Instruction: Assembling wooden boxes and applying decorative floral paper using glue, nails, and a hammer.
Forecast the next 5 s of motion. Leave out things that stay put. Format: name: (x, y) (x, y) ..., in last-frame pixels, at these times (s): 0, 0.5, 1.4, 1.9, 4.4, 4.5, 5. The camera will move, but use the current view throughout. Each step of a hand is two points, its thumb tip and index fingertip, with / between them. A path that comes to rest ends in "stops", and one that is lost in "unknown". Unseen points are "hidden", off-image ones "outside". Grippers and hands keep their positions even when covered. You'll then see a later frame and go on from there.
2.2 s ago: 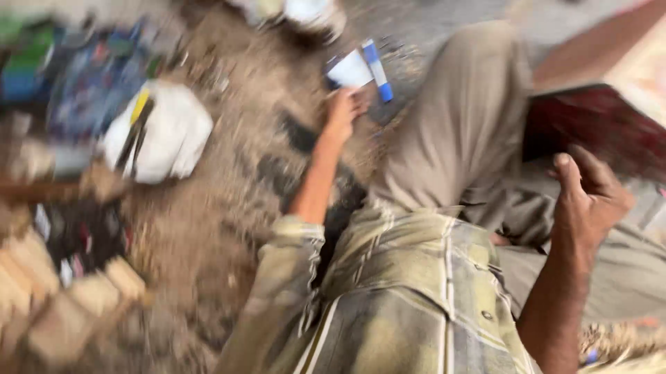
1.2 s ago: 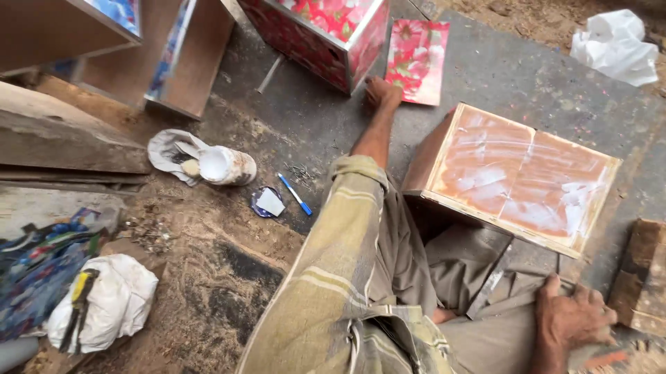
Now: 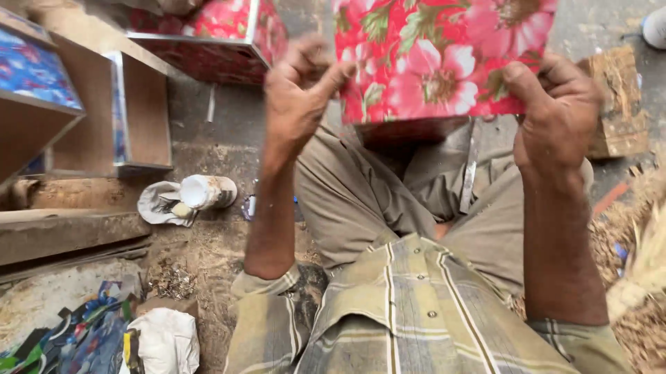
red floral sheet: (442, 52) (434, 63) (428, 80) (439, 67) (495, 41) stops
left hand: (345, 61)/(338, 45) (372, 82)/(359, 93) (368, 81)/(355, 87) (396, 69)/(369, 38) (378, 94)/(365, 59) (374, 108)/(360, 87) (418, 178)/(397, 177)
right hand: (504, 71)/(503, 67) (499, 73)/(510, 55) (483, 78)/(501, 56) (496, 44)/(504, 41) (546, 97)/(543, 106) (526, 150)/(543, 151) (501, 132)/(512, 138)

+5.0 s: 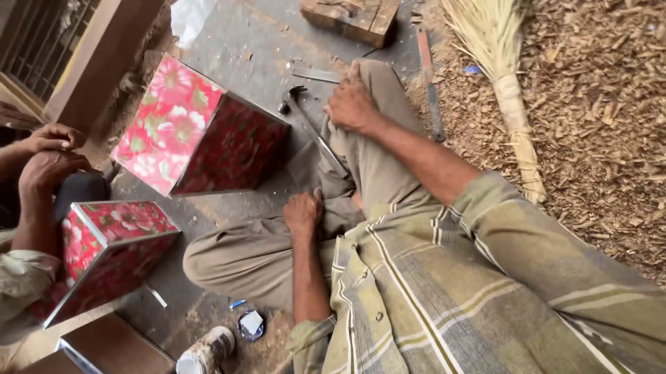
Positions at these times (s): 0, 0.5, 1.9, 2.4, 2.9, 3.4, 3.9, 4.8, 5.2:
long silver edging strip: hidden hidden hidden hidden hidden outside outside (253, 130) (265, 82)
left hand: (320, 189)/(309, 202) (335, 196)/(308, 196) (334, 207)/(336, 216) outside outside outside (44, 327)/(29, 325) (213, 182)/(215, 176) (210, 180)/(156, 172)
right hand: (324, 108)/(338, 100) (338, 111)/(343, 111) unknown

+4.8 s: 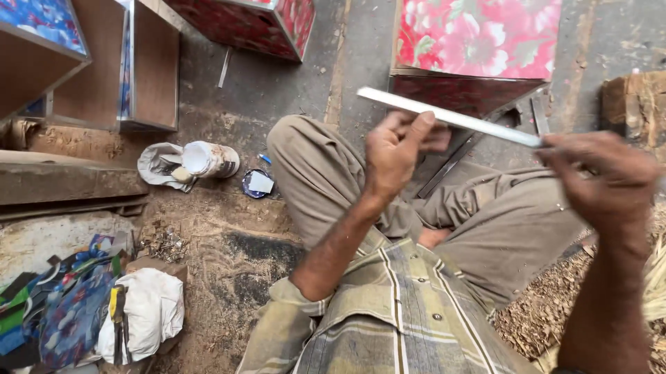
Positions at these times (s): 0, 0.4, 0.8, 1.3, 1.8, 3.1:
long silver edging strip: (489, 128) (516, 105) (537, 88) (536, 99) (555, 103) (509, 105)
left hand: (430, 121)/(427, 114) (397, 100)/(390, 51) (399, 108)/(396, 71) (401, 104)/(396, 77) (402, 101)/(401, 83) (398, 104)/(397, 88)

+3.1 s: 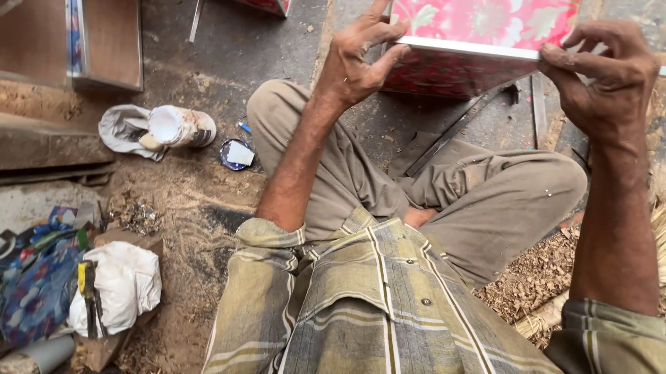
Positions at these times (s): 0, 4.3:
long silver edging strip: (531, 54) (484, 30)
left hand: (402, 51)/(402, 30) (246, 101)/(238, 99)
right hand: (551, 76)/(545, 62) (498, 63)/(495, 58)

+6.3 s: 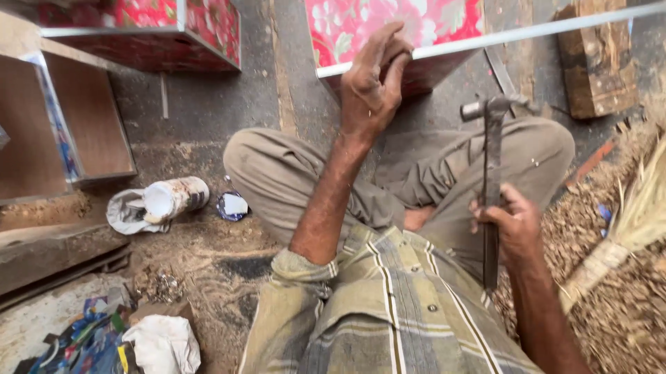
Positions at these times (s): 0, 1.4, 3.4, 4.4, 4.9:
long silver edging strip: (489, 39) (499, 39) (498, 74) (492, 67) (470, 43)
claw hammer: (492, 177) (482, 88) (441, 256) stops
orange hacksaw blade: (591, 163) (591, 163) (647, 218) (480, 79) (509, 116)
left hand: (401, 58)/(393, 25) (395, 57)/(398, 14) (470, 22)/(454, 24) (464, 82)/(469, 68) (452, 56)/(453, 47)
right hand: (484, 199)/(479, 193) (479, 105)/(493, 81) (607, 242)/(603, 236) (502, 114)/(499, 123) unknown

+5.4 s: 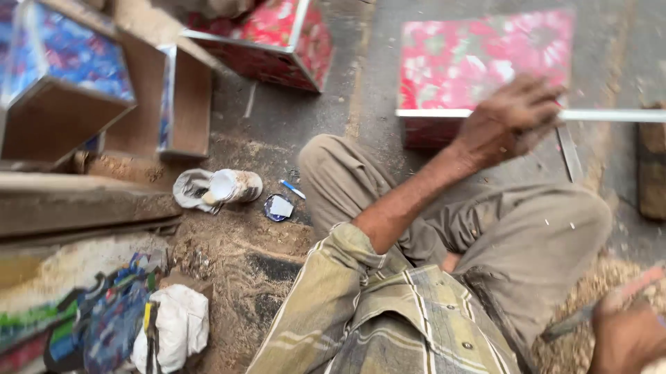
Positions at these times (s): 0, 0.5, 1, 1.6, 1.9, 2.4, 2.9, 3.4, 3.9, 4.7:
wooden box with floral sides: (479, 88) (479, 88) (479, 88) (479, 88) (479, 88) (464, 105) (465, 96) (468, 120) stops
red floral sheet: (484, 60) (484, 60) (484, 60) (484, 60) (484, 60) (473, 84) (469, 77) (482, 105) stops
long silver edging strip: (572, 114) (561, 130) (556, 114) (546, 97) (555, 81) (552, 70) (559, 130) (565, 127) (545, 130) (549, 137)
claw hammer: (499, 317) (499, 317) (499, 317) (499, 317) (499, 317) (499, 317) (499, 317) (499, 317) (499, 317) (511, 336)
orange hacksaw blade: (624, 252) (639, 292) stops
left hand: (556, 126)/(552, 112) (546, 134)/(537, 129) (542, 122)/(536, 111) (557, 138)/(543, 130) (557, 135)/(545, 124) (545, 110)/(537, 88) (478, 65)/(463, 85) (500, 139)/(506, 128) (491, 140)/(499, 132) (494, 148)/(499, 135)

